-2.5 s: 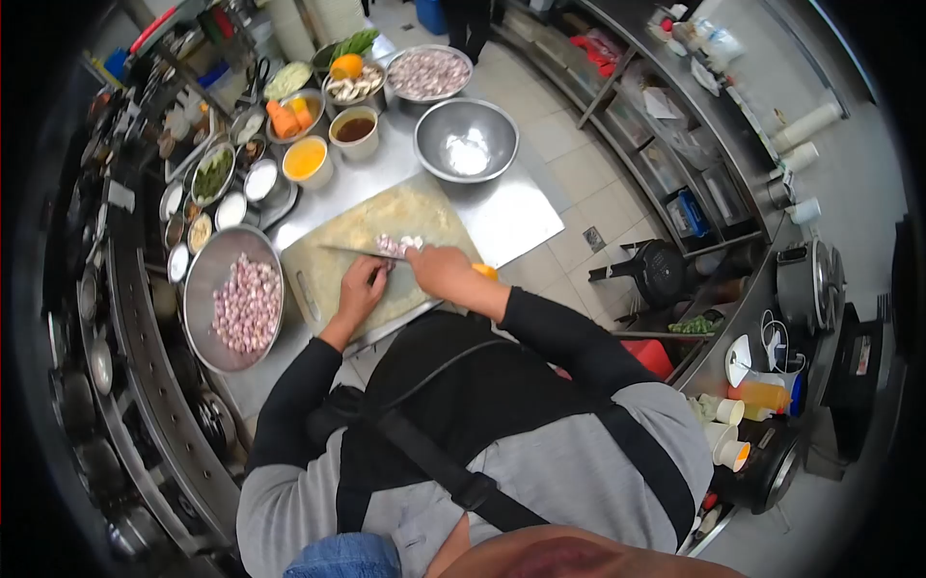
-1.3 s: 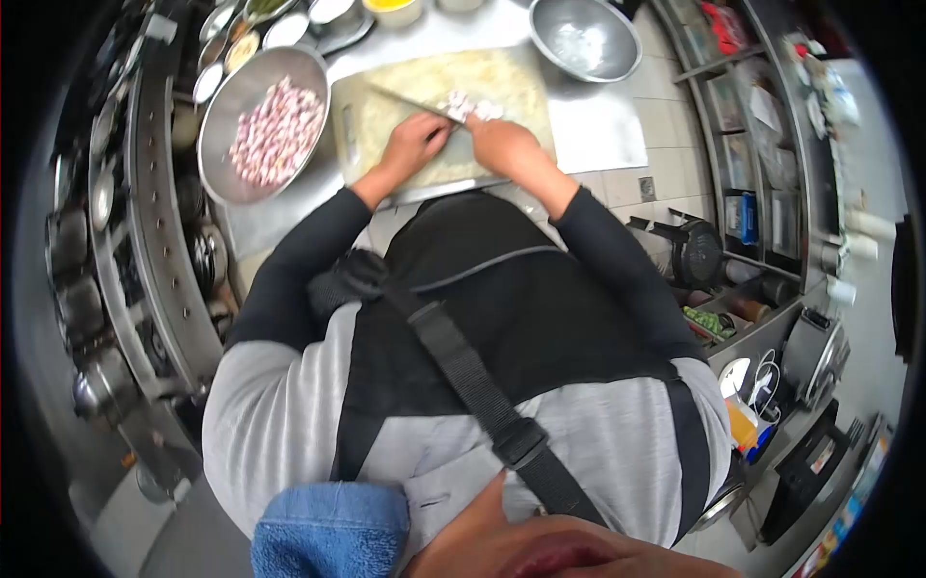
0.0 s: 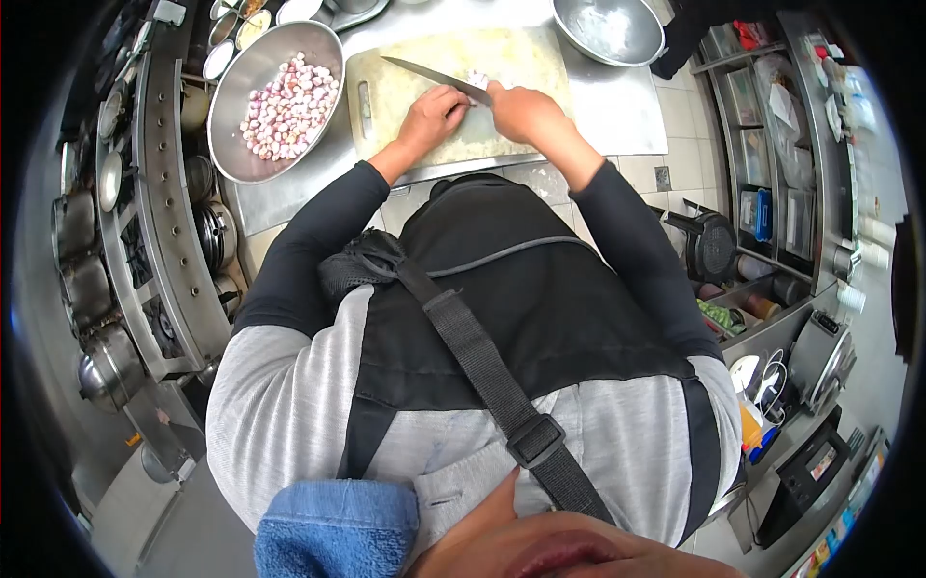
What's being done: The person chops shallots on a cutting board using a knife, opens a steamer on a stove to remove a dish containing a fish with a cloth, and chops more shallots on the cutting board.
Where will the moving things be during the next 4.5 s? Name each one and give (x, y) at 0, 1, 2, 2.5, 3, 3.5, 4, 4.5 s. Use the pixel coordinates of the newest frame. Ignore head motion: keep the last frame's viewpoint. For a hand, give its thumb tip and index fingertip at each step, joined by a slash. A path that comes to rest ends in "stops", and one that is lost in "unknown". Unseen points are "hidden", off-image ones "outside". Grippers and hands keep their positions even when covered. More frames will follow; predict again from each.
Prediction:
left hand: (464, 109)/(465, 105) (282, 118)/(288, 110) (467, 114)/(470, 110) stops
right hand: (506, 105)/(500, 97) (488, 108)/(494, 96) (517, 118)/(514, 113) (511, 118)/(508, 110) stops

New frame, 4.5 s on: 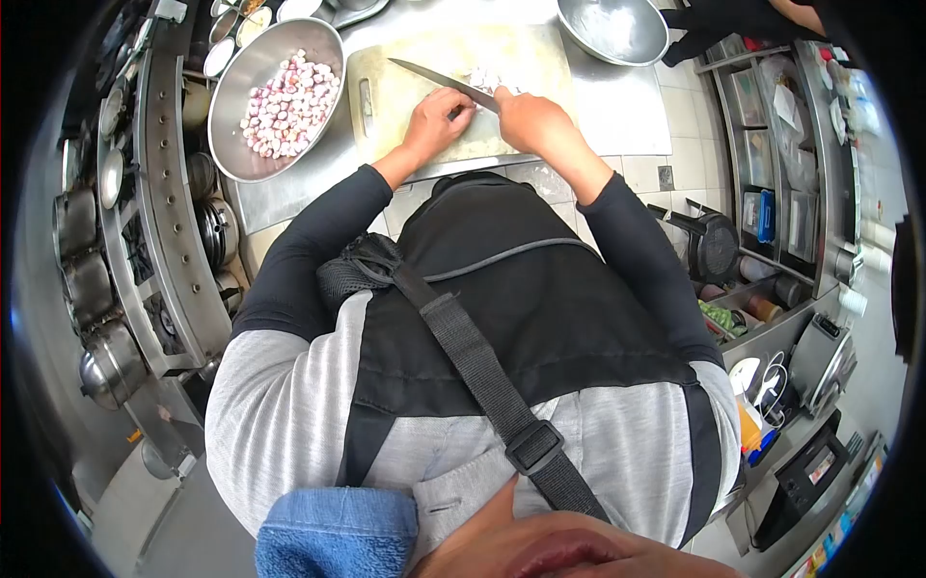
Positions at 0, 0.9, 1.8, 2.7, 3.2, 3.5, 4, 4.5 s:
large knife with yellow handle: (473, 94) (467, 91) (449, 122) (480, 98) (479, 99) (480, 101) (480, 92) (472, 90)
left hand: (470, 110)/(469, 105) (468, 110)/(467, 107) (263, 127)/(271, 115) (475, 117)/(477, 108) stops
right hand: (509, 110)/(506, 102) (505, 117)/(501, 106) (476, 136)/(486, 129) (512, 120)/(510, 113) (513, 121)/(511, 112) (510, 124)/(510, 112) (515, 112)/(510, 101) (508, 114)/(503, 104)

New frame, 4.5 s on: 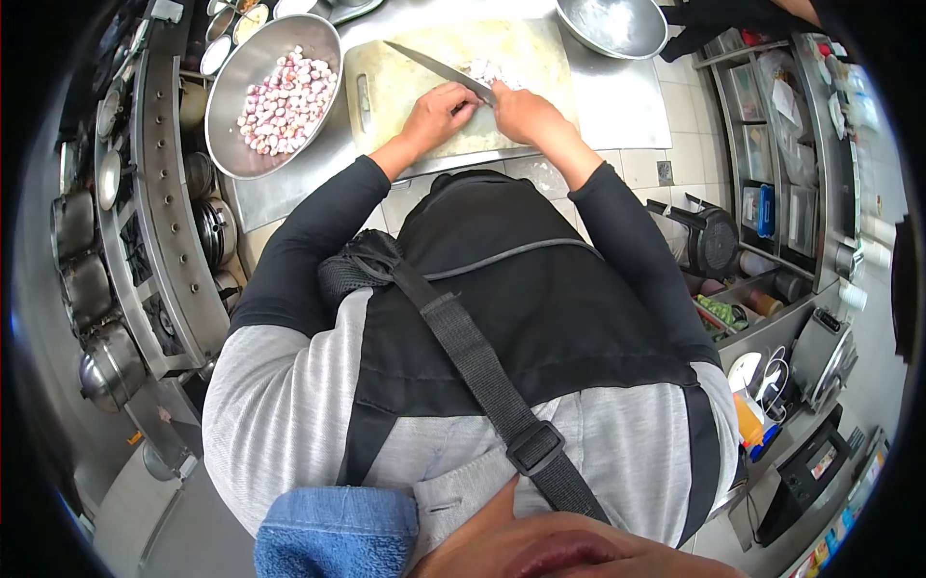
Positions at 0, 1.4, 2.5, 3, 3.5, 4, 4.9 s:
large knife with yellow handle: (470, 84) (478, 90) (493, 83) (490, 92) (469, 85) (467, 90) (471, 80)
peeled shallot: hidden hidden (288, 85) (470, 98) (478, 104) (473, 106) hidden
left hand: (473, 106)/(473, 100) (300, 90)/(304, 83) (298, 92)/(294, 85) (474, 115)/(474, 110) (473, 109)/(475, 104) (472, 109)/(471, 105) (305, 74)/(310, 65)
right hand: (507, 107)/(502, 98) (505, 111)/(508, 98) (517, 103)/(525, 94) (514, 106)/(523, 102) (510, 111)/(505, 104) (508, 113)/(502, 106) (498, 101)/(504, 88)

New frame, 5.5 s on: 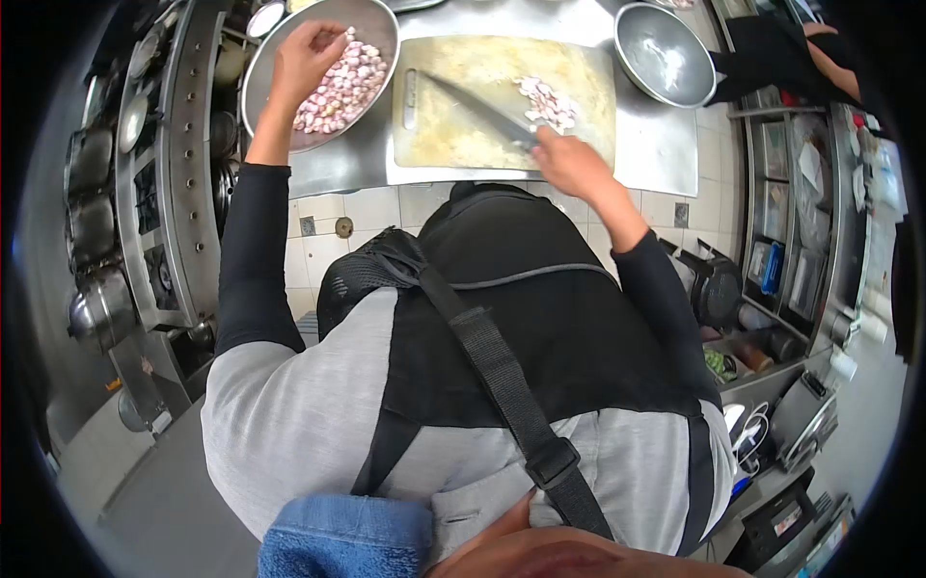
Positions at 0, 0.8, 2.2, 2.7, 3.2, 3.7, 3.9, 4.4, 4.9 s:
large knife with yellow handle: (509, 129) (517, 104) (497, 128) (543, 110) (552, 108) (573, 130) (590, 135) (637, 136) (597, 154)
peeled shallot: (349, 33) (520, 121) hidden hidden hidden hidden hidden hidden hidden
pile of chopped shallots: (547, 104) (547, 104) (547, 104) (547, 104) (547, 104) (560, 107) (558, 109) (546, 109) (578, 112)
left hand: (343, 41)/(342, 31) (512, 122)/(515, 118) (433, 33)/(445, 27) (438, 72)/(444, 62) (470, 182)/(476, 176) (558, 149)/(587, 126) (575, 165)/(607, 118) (544, 142)/(521, 66) (599, 120)/(587, 88)
right hand: (537, 151)/(542, 143) (552, 135)/(548, 130) (525, 148)/(526, 139) (568, 133)/(574, 127) (584, 152)/(594, 135) (601, 158)/(618, 144) (622, 163)/(637, 147) (658, 190)/(661, 169) (598, 177)/(590, 180)

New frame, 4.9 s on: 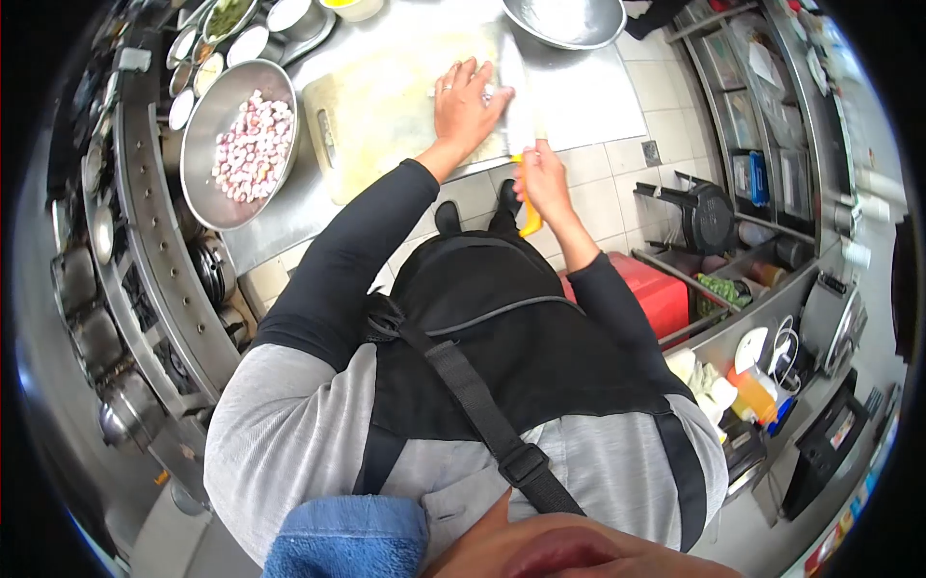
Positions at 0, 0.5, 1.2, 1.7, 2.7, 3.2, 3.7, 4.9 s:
large knife with yellow handle: (519, 127) (405, 127) (531, 132) (562, 127) (445, 171) (412, 135) (451, 173) (641, 210)
pile of chopped shallots: (486, 92) (410, 79) outside (553, 20) stops
small handful of chopped shallots: hidden hidden (486, 145) (486, 145) (433, 116) (410, 105) (413, 226) outside
left hand: (508, 94)/(486, 66) (379, 65)/(393, 56) outside outside (438, 104)/(425, 80) (379, 92)/(392, 85) (398, 207)/(411, 205) outside
right hand: (527, 150)/(521, 155) (428, 182)/(436, 165) (550, 169)/(552, 157) (579, 155)/(578, 144) (458, 181)/(454, 187) (463, 165)/(458, 138) (500, 176)/(491, 161) (646, 228)/(637, 223)

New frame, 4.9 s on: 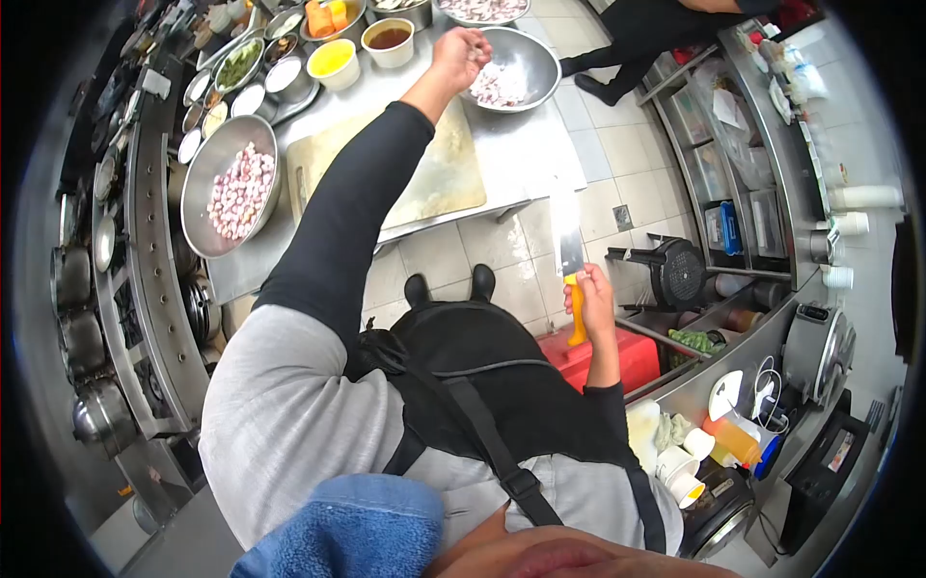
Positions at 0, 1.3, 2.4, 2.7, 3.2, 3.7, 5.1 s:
large knife with yellow handle: (570, 254) (364, 169) stops
pale green cloth: (671, 429) (671, 429) (671, 429) (671, 431) (585, 476) (247, 471) (128, 325)
left hand: (476, 36)/(482, 35) (204, 414)/(204, 408) (425, 520)/(429, 518) (640, 454)/(648, 453) (582, 531)/(575, 517) (253, 522)/(253, 513) (119, 333)/(123, 324)
right hand: (581, 273)/(573, 270) (233, 387)/(246, 383) (276, 393)/(280, 387) (293, 389)/(293, 381) (336, 476)/(338, 474) (211, 460)/(211, 454) (103, 323)/(106, 323)

